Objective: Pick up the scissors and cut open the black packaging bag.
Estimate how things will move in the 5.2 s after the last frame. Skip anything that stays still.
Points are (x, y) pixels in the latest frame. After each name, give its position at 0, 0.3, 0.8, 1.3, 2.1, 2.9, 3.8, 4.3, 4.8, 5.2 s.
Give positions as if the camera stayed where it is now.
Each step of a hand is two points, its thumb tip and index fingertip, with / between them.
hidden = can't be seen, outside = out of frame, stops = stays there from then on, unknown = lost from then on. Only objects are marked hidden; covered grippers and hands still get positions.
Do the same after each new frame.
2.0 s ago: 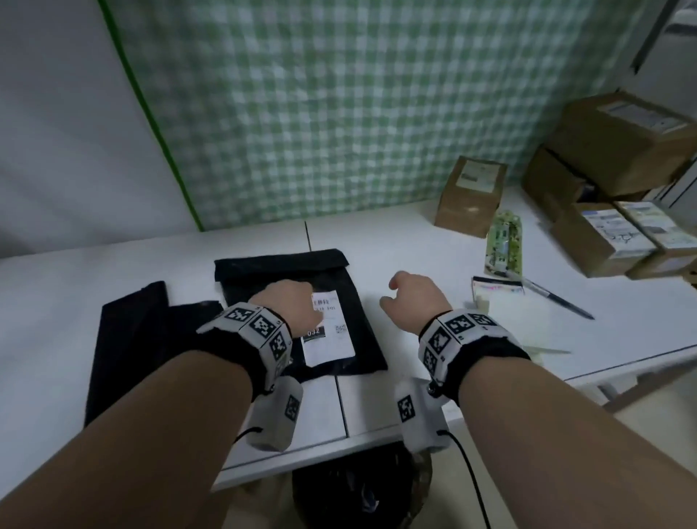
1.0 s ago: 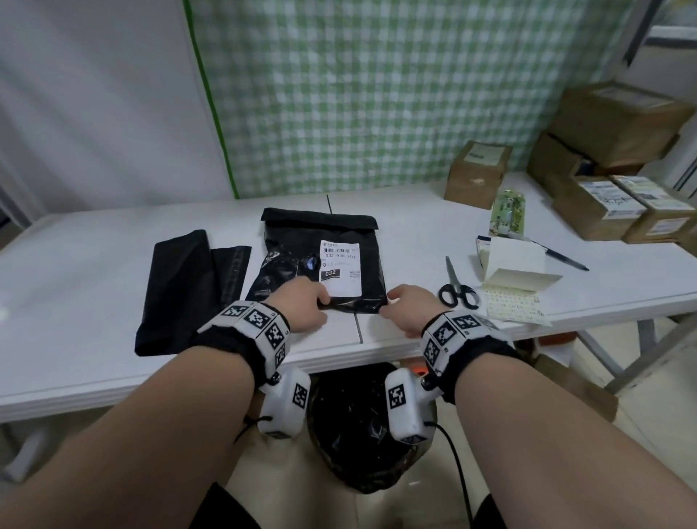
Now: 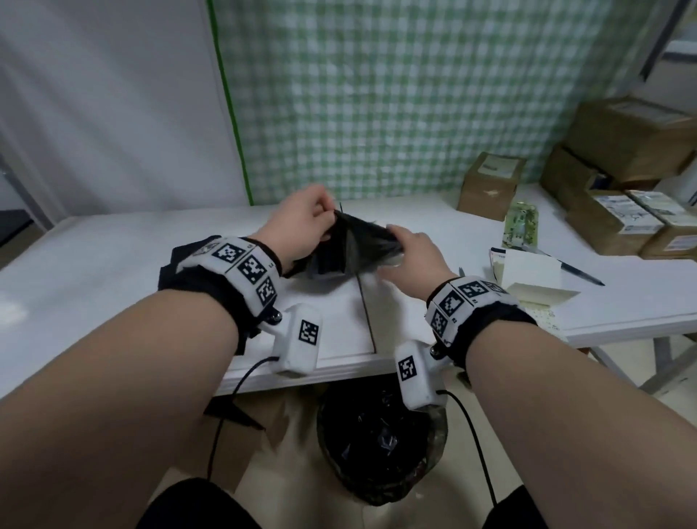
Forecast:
black plastic mailer bag: (346, 249) (338, 237) (357, 248) (313, 189) (357, 276) (339, 285) (337, 297) (344, 305) (351, 297) (354, 299)
black-handled scissors: (462, 273) hidden hidden hidden (472, 295) (469, 292) (437, 307) (452, 317) (468, 344) (460, 357)
white shipping label: hidden hidden hidden hidden (393, 297) (356, 300) (363, 296) (366, 300) (368, 291) (373, 294)
left hand: (330, 214)/(333, 216) (323, 177)/(321, 162) (296, 173)/(293, 197) (254, 152)/(260, 177) (390, 279)/(387, 290) (362, 341)/(367, 315) (386, 335)/(385, 337) (400, 345)/(397, 339) (413, 309)/(417, 308) (415, 321)/(424, 324)
right hand: (378, 267)/(385, 226) (406, 246)/(397, 249) (416, 174)/(412, 183) (356, 195)/(360, 153) (465, 308)/(480, 319) (457, 314)/(465, 316) (401, 331)/(417, 320) (418, 336)/(431, 329) (443, 330)/(445, 373) (430, 330)/(439, 377)

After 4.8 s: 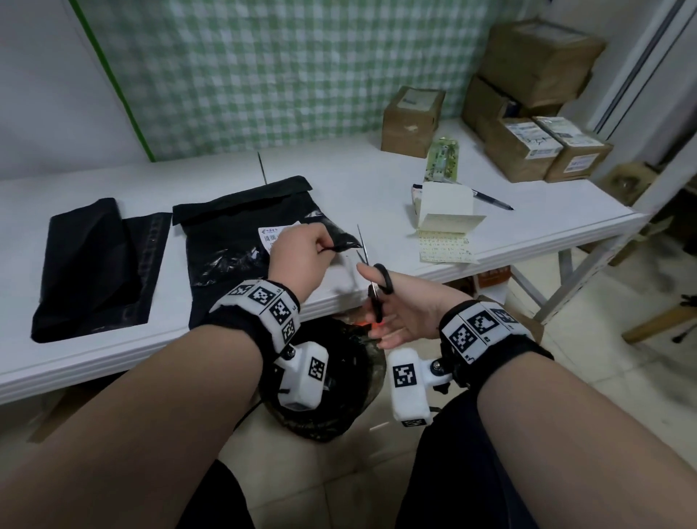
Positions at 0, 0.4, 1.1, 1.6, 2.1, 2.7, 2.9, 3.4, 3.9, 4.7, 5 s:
black-handled scissors: (369, 273) (360, 286) (355, 284) (352, 286) (348, 287) (342, 275) (340, 274) (336, 273) (331, 277) (326, 278) (324, 276)
white shipping label: (278, 237) (281, 239) (284, 239) (286, 242) (291, 247) (290, 235) (293, 239) (291, 238) (302, 237) (305, 246) (305, 246)
left hand: (330, 251)/(334, 249) (333, 263)/(340, 264) (332, 273)/(333, 275) (328, 279)/(334, 279) (334, 292)/(332, 285) (314, 263)/(328, 250) (312, 271)/(329, 261) (309, 267)/(327, 257) (308, 258)/(316, 251) (311, 270)/(323, 263) (308, 270)/(321, 262)
right hand: (355, 266)/(362, 308) (342, 268)/(355, 312) (334, 266)/(353, 307) (327, 278)/(348, 307) (328, 275)/(341, 307) (328, 264)/(337, 305) (321, 259)/(329, 301) (322, 268)/(335, 300) (318, 261)/(324, 310) (311, 255)/(309, 303) (309, 254)/(310, 310)

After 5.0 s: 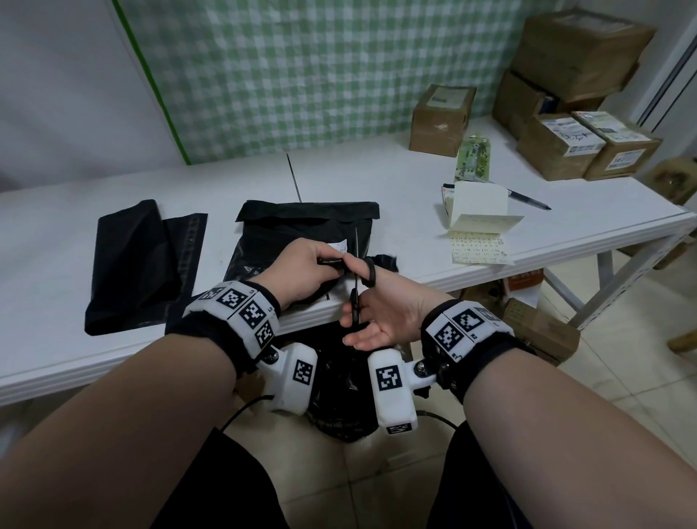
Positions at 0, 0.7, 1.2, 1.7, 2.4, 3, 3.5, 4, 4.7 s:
white shipping label: (338, 247) (338, 254) (338, 260) (336, 261) hidden hidden hidden hidden hidden
left hand: (341, 270)/(353, 262) (335, 271)/(347, 270) (339, 279)/(345, 278) (338, 274)/(334, 250) (341, 249)/(350, 248) (344, 262)/(350, 261) (340, 256)/(344, 255) stops
right hand: (344, 254)/(343, 310) (338, 251)/(341, 294) (345, 249)/(355, 294) (353, 265)/(370, 298) (349, 269)/(360, 316) (340, 262)/(349, 298) (339, 244)/(346, 294) (336, 241)/(348, 287) (333, 243)/(345, 286)

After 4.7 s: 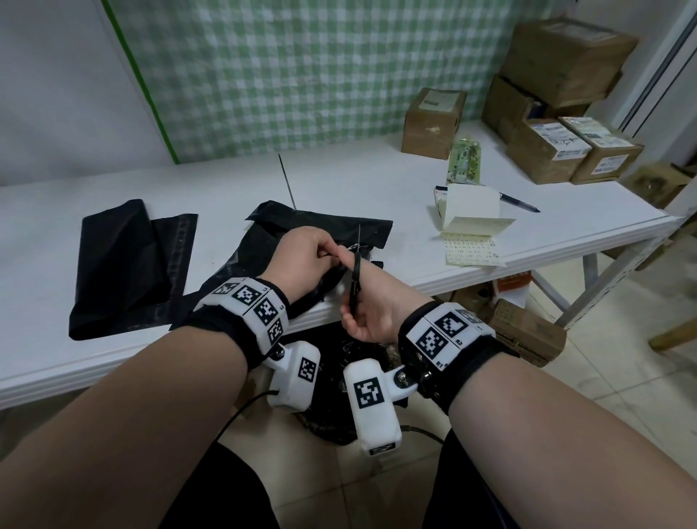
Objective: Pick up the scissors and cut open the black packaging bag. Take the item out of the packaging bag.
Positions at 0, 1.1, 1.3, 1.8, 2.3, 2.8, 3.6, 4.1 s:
black plastic mailer bag: (278, 242) (289, 235) (292, 229) (281, 238) (278, 232) stops
black-handled scissors: (357, 268) (355, 251) (357, 246) (354, 254) (397, 224) (397, 215) (380, 231) (380, 231)
left hand: (335, 257)/(338, 259) (330, 249)/(341, 252) (332, 243)/(337, 242) (316, 240)/(316, 239) (315, 244)/(310, 242) (314, 252)/(315, 250) (317, 249)/(316, 248) (307, 258)/(311, 259)
right hand: (329, 244)/(341, 288) (327, 234)/(337, 271) (330, 238)/(348, 275) (335, 251)/(358, 289) (383, 246)/(415, 257) (381, 240)/(411, 246) (405, 214)/(403, 217) (336, 238)/(333, 243)

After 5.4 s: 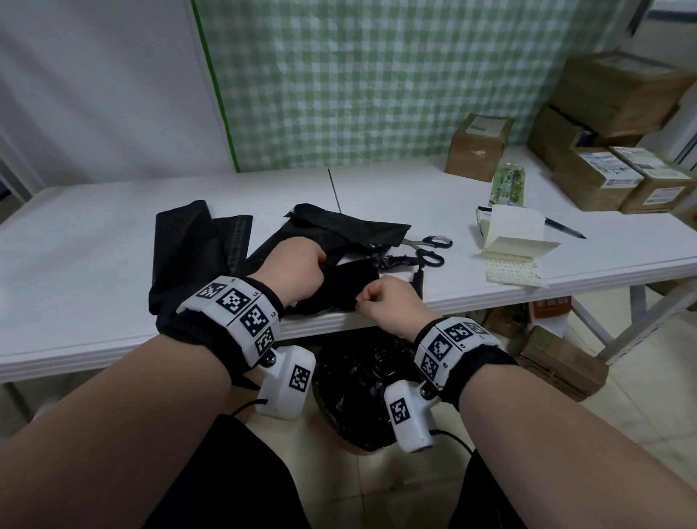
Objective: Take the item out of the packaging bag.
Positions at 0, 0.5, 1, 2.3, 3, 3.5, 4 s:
black plastic mailer bag: (327, 253) (338, 250) (323, 241) (310, 244) (337, 235) (326, 219) (322, 193)
bunch of white and blue sachets: hidden hidden hidden hidden hidden (378, 239) (433, 251)
white shipping label: hidden hidden hidden hidden (346, 243) (326, 225) (332, 210)
left hand: (309, 264)/(326, 256) (315, 251)/(320, 203) (304, 259)/(304, 223) (291, 264)/(295, 247) (296, 222)/(313, 213) (264, 219)/(273, 202) (263, 204)/(260, 188)
right hand: (357, 302)/(359, 312) (352, 290)/(366, 309) (330, 249)/(336, 241) (313, 261)/(317, 262) (369, 244)/(359, 252) (358, 238)/(368, 226) (429, 266)/(434, 244)

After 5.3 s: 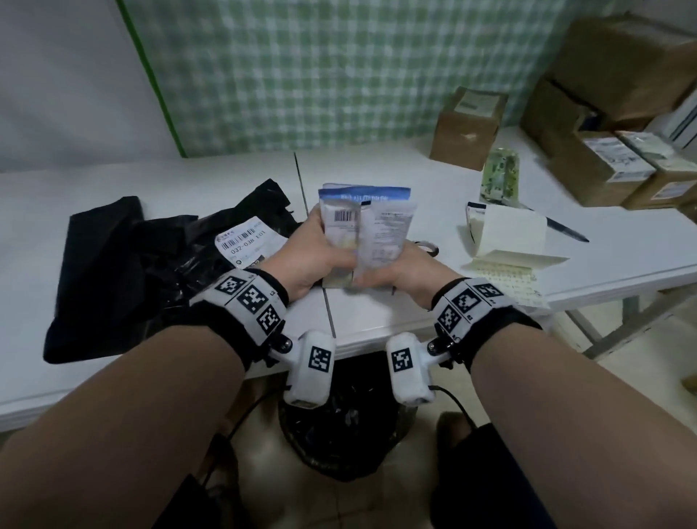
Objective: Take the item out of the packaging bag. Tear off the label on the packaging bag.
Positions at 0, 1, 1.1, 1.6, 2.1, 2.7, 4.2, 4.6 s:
black plastic mailer bag: (223, 249) (223, 249) (223, 249) (223, 249) (234, 250) (238, 280) (247, 285) (250, 283)
bunch of white and blue sachets: (366, 229) (385, 174) (385, 180) (376, 181) (384, 190) stops
white shipping label: (251, 243) (251, 243) (251, 243) (251, 243) (251, 264) (273, 286) (275, 290) (272, 296)
left hand: (358, 273)/(357, 221) (341, 169)/(341, 172) (339, 172)/(342, 173) (316, 161)/(322, 158) (275, 254)/(279, 250) (317, 295)/(309, 302) (292, 303)/(282, 309) (280, 292)/(272, 305)
right hand: (348, 290)/(347, 253) (387, 176)/(388, 181) (386, 181)/(390, 187) (379, 170)/(382, 175) (276, 244)/(303, 258) (312, 279)/(321, 295) (290, 302)/(295, 298) (295, 311)/(300, 300)

